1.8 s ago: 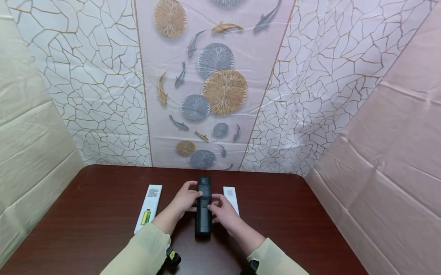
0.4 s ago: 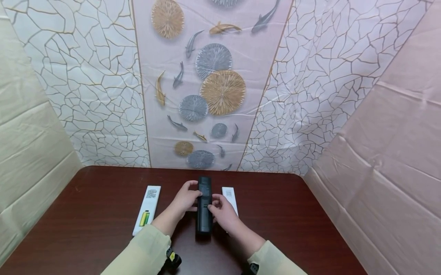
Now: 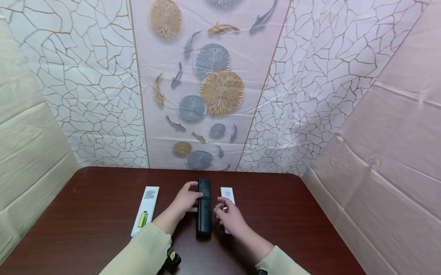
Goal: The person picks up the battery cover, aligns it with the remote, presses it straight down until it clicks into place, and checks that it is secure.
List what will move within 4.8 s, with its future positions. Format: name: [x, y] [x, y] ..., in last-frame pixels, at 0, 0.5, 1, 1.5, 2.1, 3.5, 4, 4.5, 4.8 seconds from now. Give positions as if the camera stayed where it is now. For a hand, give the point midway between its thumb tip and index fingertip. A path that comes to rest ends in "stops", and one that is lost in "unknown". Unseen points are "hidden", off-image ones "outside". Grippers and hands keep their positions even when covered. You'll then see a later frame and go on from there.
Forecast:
left hand: [205, 187] [203, 190] [202, 190] [200, 192] [199, 193] [170, 202] [158, 200] [153, 203] [153, 203]
right hand: [220, 202] [226, 208] [226, 209] [225, 210] [225, 210] [204, 217] [188, 220] [176, 224] [171, 221]

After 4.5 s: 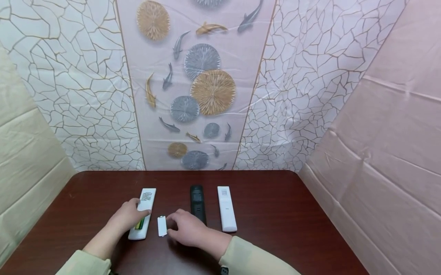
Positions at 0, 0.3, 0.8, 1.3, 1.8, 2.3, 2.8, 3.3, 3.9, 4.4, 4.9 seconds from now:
white battery cover: [162, 226] [162, 226] [161, 226] [161, 224] [163, 224] [164, 223] [167, 222] [169, 225] [171, 225] [174, 222] [177, 217]
left hand: [150, 205] [150, 205] [148, 206] [148, 205] [149, 204] [150, 204] [150, 202] [146, 200] [146, 201] [146, 198] [151, 194]
right hand: [172, 224] [168, 222] [166, 221] [166, 221] [166, 223] [168, 217] [171, 215] [173, 217] [176, 218] [178, 215] [182, 208]

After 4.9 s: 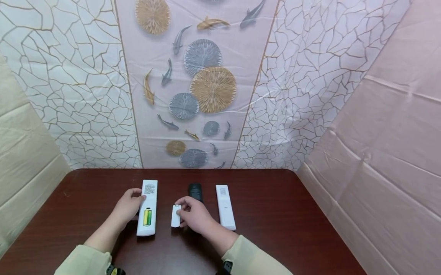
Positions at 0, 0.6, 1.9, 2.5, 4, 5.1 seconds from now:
white remote control: [147, 208] [155, 205] [162, 209] [163, 210] [166, 209] [167, 207]
white battery cover: [176, 216] [177, 216] [165, 217] [163, 220] [166, 220] [168, 218]
left hand: [148, 192] [154, 189] [164, 193] [165, 193] [168, 194] [168, 192]
right hand: [181, 208] [182, 207] [171, 206] [168, 209] [173, 209] [179, 199]

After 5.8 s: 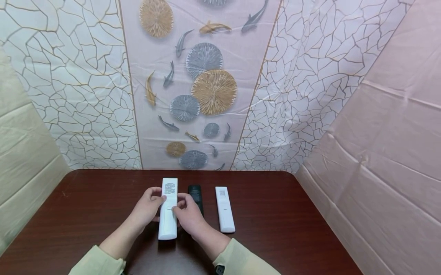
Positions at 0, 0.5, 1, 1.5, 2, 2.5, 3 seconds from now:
right hand: [179, 199] [180, 200] [188, 201] [207, 213] [223, 218] [228, 219] [229, 221]

